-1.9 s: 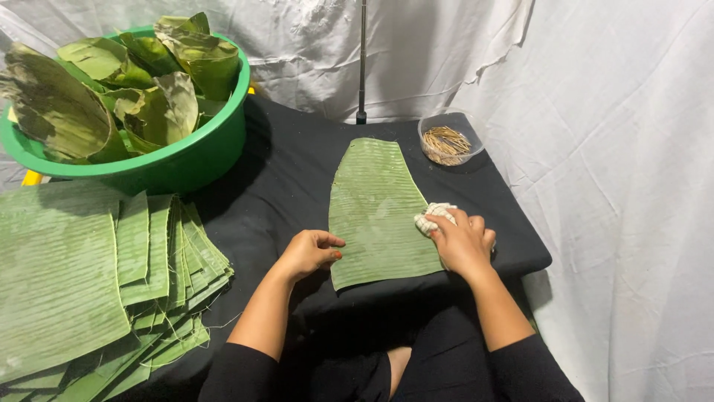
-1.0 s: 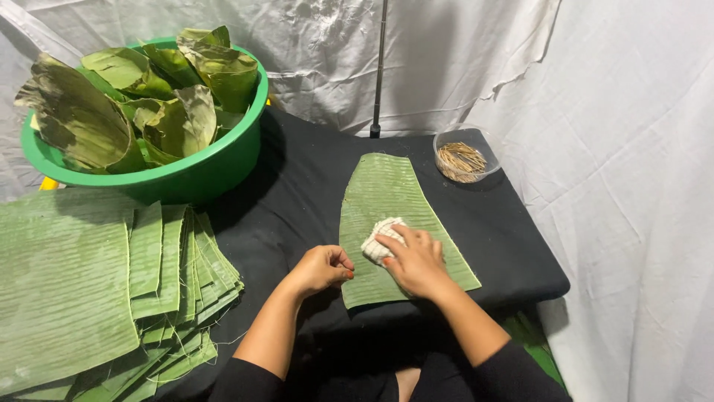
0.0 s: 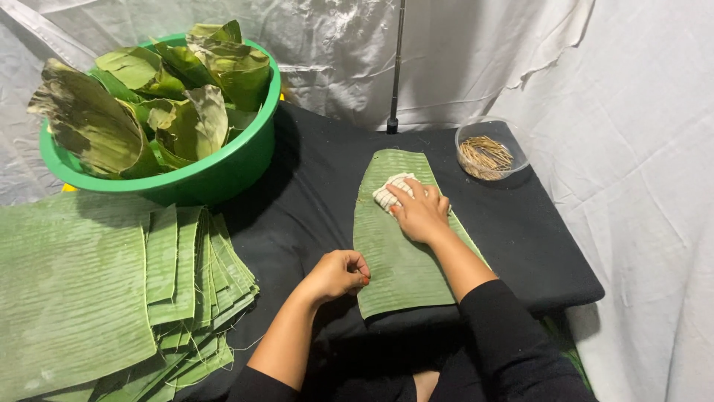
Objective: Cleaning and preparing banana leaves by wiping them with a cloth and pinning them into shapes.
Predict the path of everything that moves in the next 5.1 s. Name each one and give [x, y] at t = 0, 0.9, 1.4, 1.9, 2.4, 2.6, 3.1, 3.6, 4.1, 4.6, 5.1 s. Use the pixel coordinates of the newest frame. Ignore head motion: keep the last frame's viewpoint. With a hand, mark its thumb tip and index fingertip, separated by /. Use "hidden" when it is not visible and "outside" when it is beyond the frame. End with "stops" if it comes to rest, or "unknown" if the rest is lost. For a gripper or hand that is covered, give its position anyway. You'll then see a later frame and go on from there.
white checkered cloth: [396, 192] [383, 198] [400, 160] [367, 197] [383, 157] [400, 150] [405, 175] [397, 195] [406, 225] [398, 206] [326, 197]
left hand: [366, 286]/[367, 279] [366, 291]/[367, 261] [365, 292]/[367, 263] [364, 292]/[367, 263] [361, 291]/[365, 260] [365, 291]/[367, 261] [362, 292]/[365, 262] [364, 290]/[367, 260] [362, 287]/[360, 258] [446, 233]/[436, 211] [354, 215]/[351, 203]
right hand: [395, 207]/[389, 189] [386, 211]/[375, 195] [396, 169]/[393, 155] [370, 207]/[359, 199] [382, 168]/[377, 160] [393, 159]/[391, 150] [400, 186]/[398, 169] [398, 200]/[393, 188] [457, 251]/[450, 234] stops

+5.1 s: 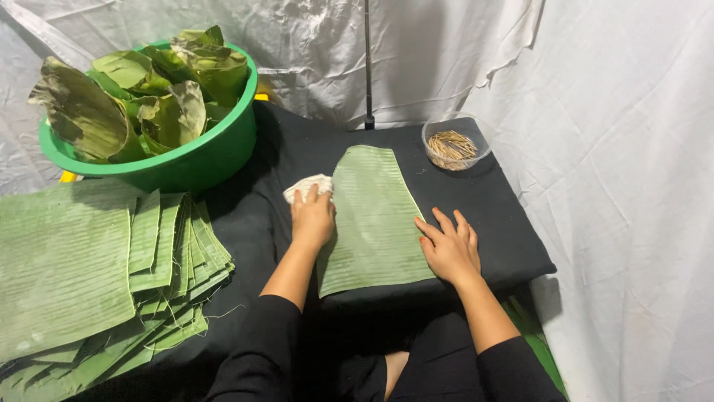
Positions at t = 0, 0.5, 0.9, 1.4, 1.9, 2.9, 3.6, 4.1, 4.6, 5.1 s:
white checkered cloth: [309, 191] [376, 209] [314, 209] [356, 237] [352, 228] [328, 249] [360, 247] [382, 227] [395, 209] [370, 156]
left hand: [333, 206]/[330, 195] [408, 233]/[401, 213] [341, 226]/[336, 211] [390, 265]/[384, 242] [377, 253]/[376, 236] [355, 263]/[348, 249] [387, 276]/[383, 248] [394, 246]/[400, 225] [407, 239]/[410, 217] [383, 180]/[385, 164]

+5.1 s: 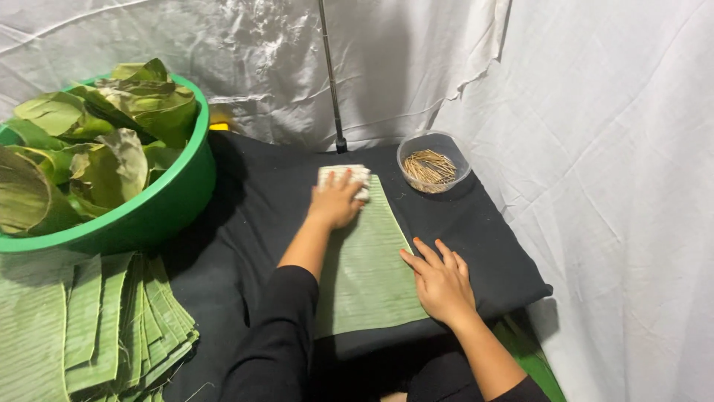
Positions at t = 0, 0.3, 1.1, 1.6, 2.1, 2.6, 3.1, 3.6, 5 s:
white checkered cloth: [344, 181] [300, 179] [302, 261] [234, 269] [228, 294] stops
tapered banana leaf piece: [359, 257] [359, 257] [360, 255] [364, 251] [362, 259] [362, 259] [355, 270] [357, 314] [335, 252]
left hand: [361, 202]/[361, 185] [315, 194]/[317, 180] [329, 285]/[322, 257] [266, 285]/[263, 260] [312, 327]/[313, 298] [314, 339]/[312, 323] [309, 349]/[312, 342] [261, 317]/[267, 313] [277, 215]/[271, 191]
right hand: [420, 272]/[401, 254] [420, 273]/[401, 255] [425, 268]/[407, 249] [430, 262]/[414, 246] [433, 261]/[422, 242] [443, 316]/[437, 301] [446, 324]/[437, 296] [467, 291]/[468, 292] [383, 269]/[374, 250]

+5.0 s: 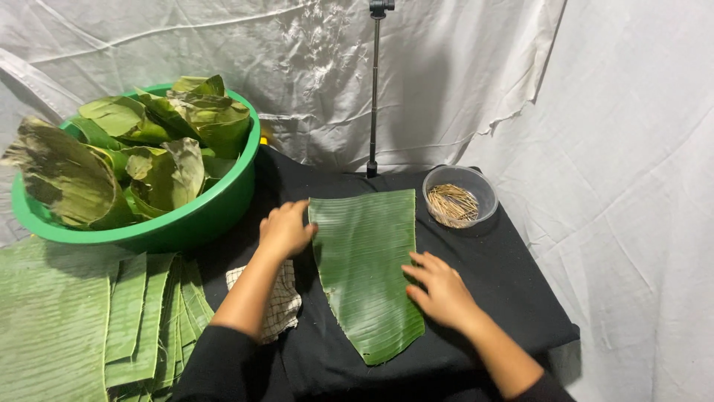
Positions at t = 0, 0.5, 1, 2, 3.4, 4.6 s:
white checkered cloth: [266, 299] [260, 281] [393, 316] [398, 296] [332, 221] [358, 230]
left hand: [312, 228]/[307, 205] [277, 295]/[280, 269] [419, 332]/[405, 297] [419, 303]/[408, 275] [350, 228]/[341, 209] [367, 234]/[366, 217]
right hand: [410, 290]/[402, 271] [413, 301]/[408, 274] [423, 298]/[411, 281] [429, 304]/[419, 284] [417, 307]/[420, 305] [420, 305]/[421, 304]

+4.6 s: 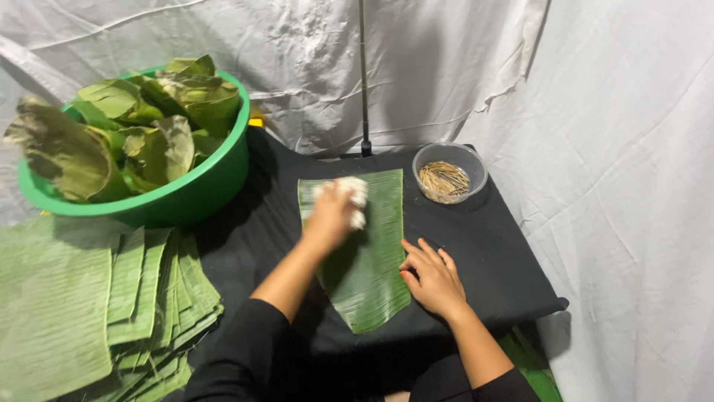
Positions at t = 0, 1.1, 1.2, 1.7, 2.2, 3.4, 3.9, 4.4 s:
white checkered cloth: [343, 200] [369, 271] [366, 276] [354, 271] [403, 239] [354, 236] [386, 212] [350, 201]
left hand: [354, 206]/[354, 190] [372, 276]/[379, 263] [359, 270]/[370, 254] [322, 260]/[315, 235] stops
right hand: [404, 275]/[406, 273] [408, 280]/[409, 278] [407, 280]/[409, 278] [339, 279]/[344, 251] [396, 241]/[387, 235] [336, 260]/[341, 228] [377, 230]/[368, 226] [346, 224]/[339, 206]

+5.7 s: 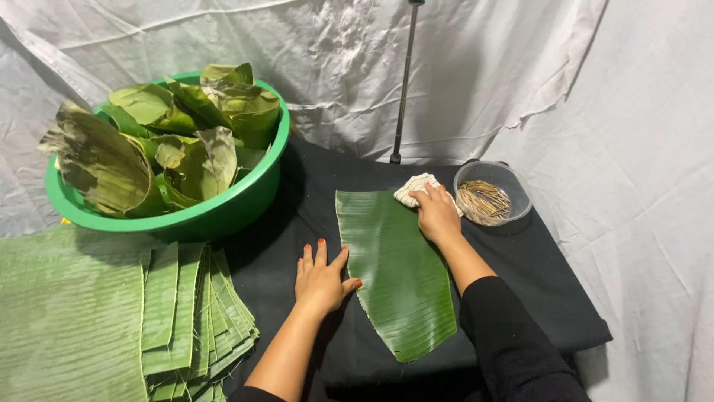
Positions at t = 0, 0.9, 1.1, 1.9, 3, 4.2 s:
white checkered cloth: [423, 192] [402, 244] [390, 269] [391, 293] [427, 225] [382, 262]
right hand: [422, 208]/[410, 194] [398, 265]/[391, 243] [371, 300]/[376, 265] [379, 315]/[381, 275] [416, 233]/[415, 216] [374, 276]/[364, 254]

